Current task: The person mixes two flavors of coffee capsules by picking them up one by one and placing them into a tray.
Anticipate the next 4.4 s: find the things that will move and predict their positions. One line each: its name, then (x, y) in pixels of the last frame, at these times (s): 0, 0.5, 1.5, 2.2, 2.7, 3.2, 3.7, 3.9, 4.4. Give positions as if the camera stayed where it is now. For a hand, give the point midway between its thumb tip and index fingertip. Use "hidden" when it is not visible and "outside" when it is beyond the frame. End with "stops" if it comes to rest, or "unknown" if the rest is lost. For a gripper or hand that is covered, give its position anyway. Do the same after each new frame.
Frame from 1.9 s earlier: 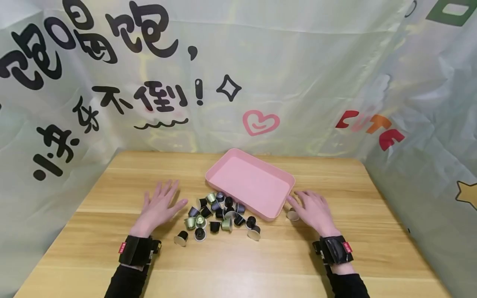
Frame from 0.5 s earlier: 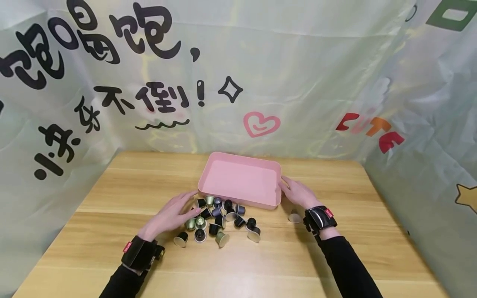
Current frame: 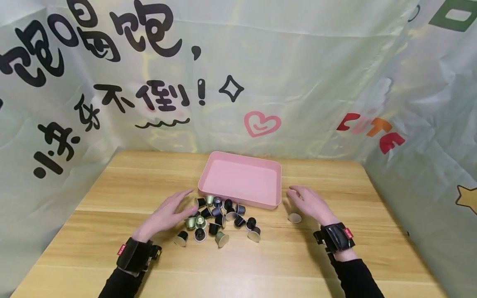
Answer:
green coffee capsule: (294, 216) (294, 216) (293, 216) (299, 206) (290, 192) (274, 186) (266, 189) (265, 191) (266, 194)
left hand: (196, 200) (195, 200) (194, 202) (196, 204) (199, 207) (204, 210) (208, 211) stops
right hand: (293, 188) (292, 206) (293, 219) (298, 211) (288, 196) (273, 190) (265, 194) (265, 197) (269, 201)

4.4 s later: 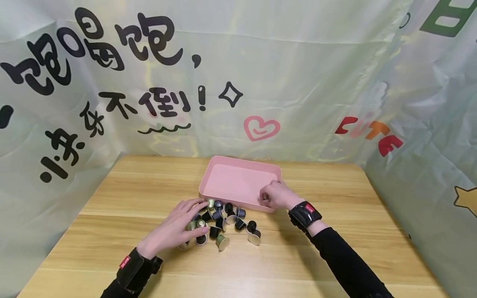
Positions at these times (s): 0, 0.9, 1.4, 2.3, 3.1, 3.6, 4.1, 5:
black coffee capsule: (215, 233) (215, 233) (214, 233) (214, 233) (213, 233) (212, 219) (210, 199) (222, 183)
left hand: (211, 216) (224, 242) (227, 247) (219, 237) (220, 236) (219, 219) (218, 199) (230, 184)
right hand: (269, 203) (277, 186) stops

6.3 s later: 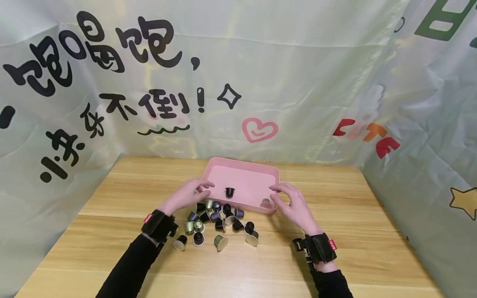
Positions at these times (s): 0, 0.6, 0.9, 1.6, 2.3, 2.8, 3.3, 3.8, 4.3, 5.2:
black coffee capsule: (252, 238) (252, 238) (252, 238) (252, 238) (252, 237) (253, 237) (255, 237) (258, 226) (261, 207) (258, 169)
left hand: (216, 191) (202, 204) (203, 204) (207, 206) stops
right hand: (275, 193) (265, 217) (258, 230) (252, 238) (254, 240) (255, 241) (257, 242) (258, 233) (260, 214) (258, 173)

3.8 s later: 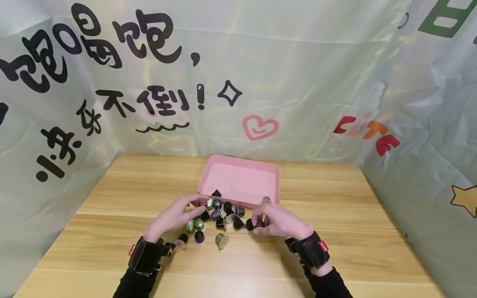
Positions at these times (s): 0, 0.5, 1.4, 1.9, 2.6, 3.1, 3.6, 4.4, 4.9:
black coffee capsule: (259, 225) (263, 206) (260, 167) (259, 175) (259, 185) (260, 191) stops
left hand: (211, 206) (210, 206) (211, 206) (212, 208) (213, 209) (214, 210) (210, 220) (202, 218) (199, 218)
right hand: (259, 232) (262, 213) (260, 171) (260, 181) (262, 191) (259, 184) (261, 195) (266, 195) (266, 195)

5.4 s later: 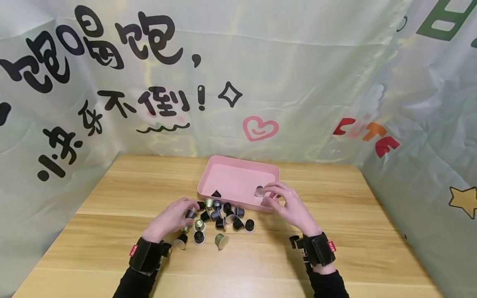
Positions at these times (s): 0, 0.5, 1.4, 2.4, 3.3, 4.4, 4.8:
blue-gray coffee capsule: (191, 214) (193, 215) (194, 216) (190, 207) (211, 179) (215, 189) (215, 189)
left hand: (199, 218) (197, 219) (198, 222) (199, 212) (218, 183) (199, 207) (199, 208)
right hand: (267, 196) (267, 196) (266, 197) (268, 197) (266, 199) (258, 216) (254, 221)

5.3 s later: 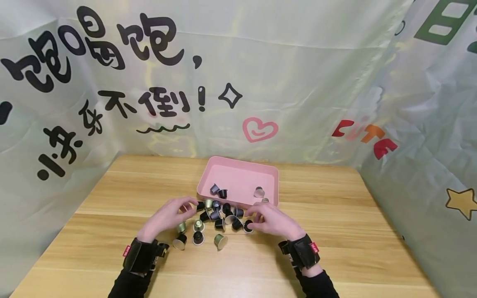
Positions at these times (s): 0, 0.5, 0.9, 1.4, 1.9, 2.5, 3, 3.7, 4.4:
black coffee capsule: (248, 226) (249, 226) (249, 225) (249, 226) (251, 218) (253, 205) (260, 195) (262, 194) (248, 198)
left hand: (199, 210) (199, 211) (201, 212) (201, 212) (201, 211) (201, 212) (201, 211) (201, 211) (191, 219)
right hand: (250, 223) (249, 228) (249, 229) (250, 228) (251, 220) (252, 208) (259, 196) (264, 195) (271, 187)

